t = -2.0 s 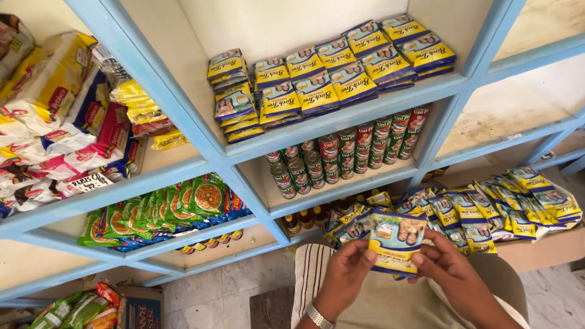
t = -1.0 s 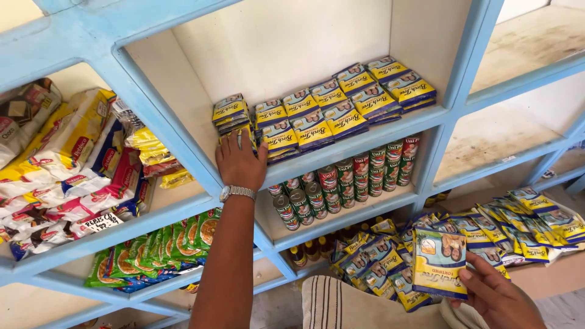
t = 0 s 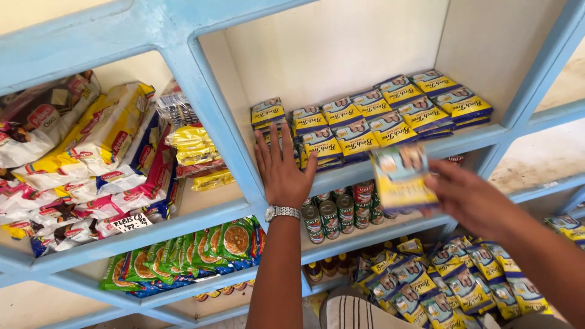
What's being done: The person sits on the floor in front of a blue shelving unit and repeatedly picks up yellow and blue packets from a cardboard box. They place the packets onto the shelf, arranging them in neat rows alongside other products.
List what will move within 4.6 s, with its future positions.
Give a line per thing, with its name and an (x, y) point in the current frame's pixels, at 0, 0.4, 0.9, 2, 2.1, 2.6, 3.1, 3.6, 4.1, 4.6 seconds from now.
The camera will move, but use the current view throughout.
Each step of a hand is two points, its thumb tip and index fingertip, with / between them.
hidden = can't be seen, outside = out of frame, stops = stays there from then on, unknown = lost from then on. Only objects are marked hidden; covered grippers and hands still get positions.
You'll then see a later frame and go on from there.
yellow and blue Birch Tree packet: (403, 176) (308, 117) (296, 115) (303, 111) (305, 108) (305, 125) (304, 100) (281, 122) hidden hidden
left hand: (314, 154)/(282, 124) (308, 156)/(294, 128) (294, 149)/(269, 127) (296, 161)/(292, 155) (298, 159)/(288, 149) (298, 157)/(290, 141) (295, 155)/(282, 137) (309, 155)/(275, 125) (303, 156)/(276, 128) (302, 156)/(271, 129)
right hand: (427, 177)/(412, 165) (323, 113)/(320, 107) (311, 102)/(305, 100) (322, 111)/(315, 89) (325, 108)/(318, 92) (321, 124)/(318, 115) (317, 97)/(318, 90) (280, 129)/(276, 115) (283, 118)/(275, 108) (280, 114)/(271, 109)

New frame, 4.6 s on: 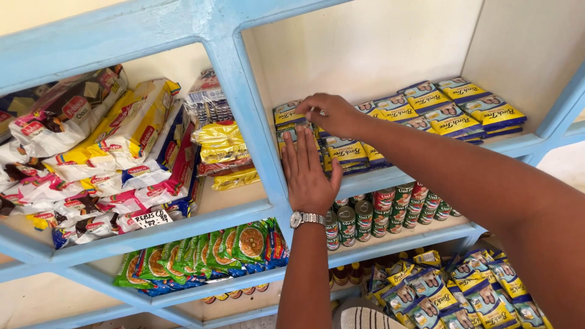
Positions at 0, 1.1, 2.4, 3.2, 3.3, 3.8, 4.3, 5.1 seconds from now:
yellow and blue Birch Tree packet: hidden hidden hidden (476, 292) (476, 296) (505, 309) outside outside
left hand: (333, 159)/(305, 129) (332, 160)/(303, 128) (321, 166)/(313, 139) outside/(421, 323) outside outside (439, 322)/(460, 326) outside
right hand: (311, 115)/(302, 109) (304, 115)/(298, 95) (559, 302)/(566, 279) (471, 305)/(495, 286) (472, 307)/(494, 291) (517, 308)/(515, 310) outside outside

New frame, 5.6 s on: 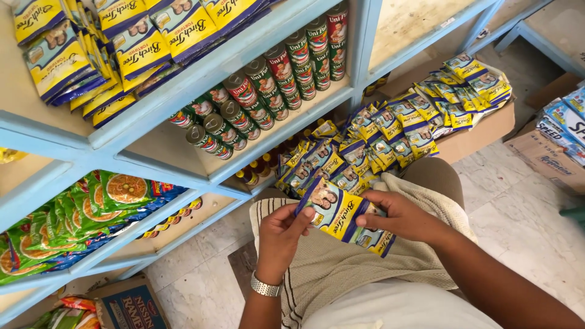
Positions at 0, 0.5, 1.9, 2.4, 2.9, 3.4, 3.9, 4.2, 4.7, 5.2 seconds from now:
yellow and blue Birch Tree packet: (344, 217) (334, 220) (334, 202) (365, 233) (345, 223) (339, 222) (334, 226) (328, 225) (332, 203) (326, 202)
left hand: (309, 210)/(313, 211) (285, 205)/(289, 205) (270, 208)/(284, 216) (352, 252)/(349, 233) (337, 237)/(328, 210) (325, 223)/(319, 210) (315, 204)/(322, 203) (305, 202)/(316, 207) (326, 214)/(324, 202) (319, 212)/(319, 202)
right hand: (359, 220)/(351, 213) (352, 238)/(344, 226) (396, 173)/(394, 177) (387, 202)/(382, 200) (379, 189)/(357, 186) (348, 224)/(340, 202) (348, 229)/(343, 204) (345, 233)/(337, 204) (347, 218)/(344, 183) (349, 214)/(345, 186)

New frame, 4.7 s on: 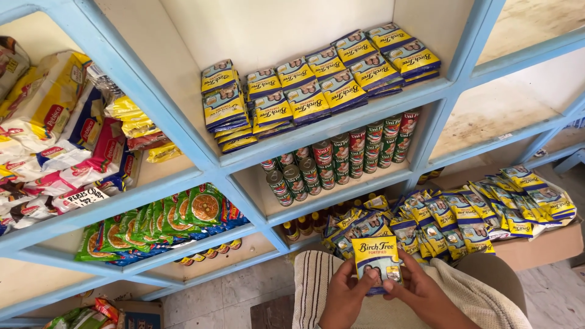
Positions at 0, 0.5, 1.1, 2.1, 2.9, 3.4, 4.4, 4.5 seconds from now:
yellow and blue Birch Tree packet: (377, 263) (372, 260) (378, 254) (410, 254) (390, 164) (320, 63) (255, 74) (255, 76)
left hand: (373, 271)/(370, 260) (367, 266)/(366, 258) (371, 272)/(360, 249) (265, 125)/(265, 123) (288, 106)/(283, 81) (298, 89)/(273, 82) (293, 95)/(263, 77) (293, 96)/(264, 77)
right hand: (389, 282)/(389, 249) (393, 278)/(390, 251) (399, 272)/(397, 244) (432, 265)/(428, 244) (411, 175)/(419, 148) (329, 66)/(336, 43) (262, 68)/(263, 57) (263, 70)/(262, 59)

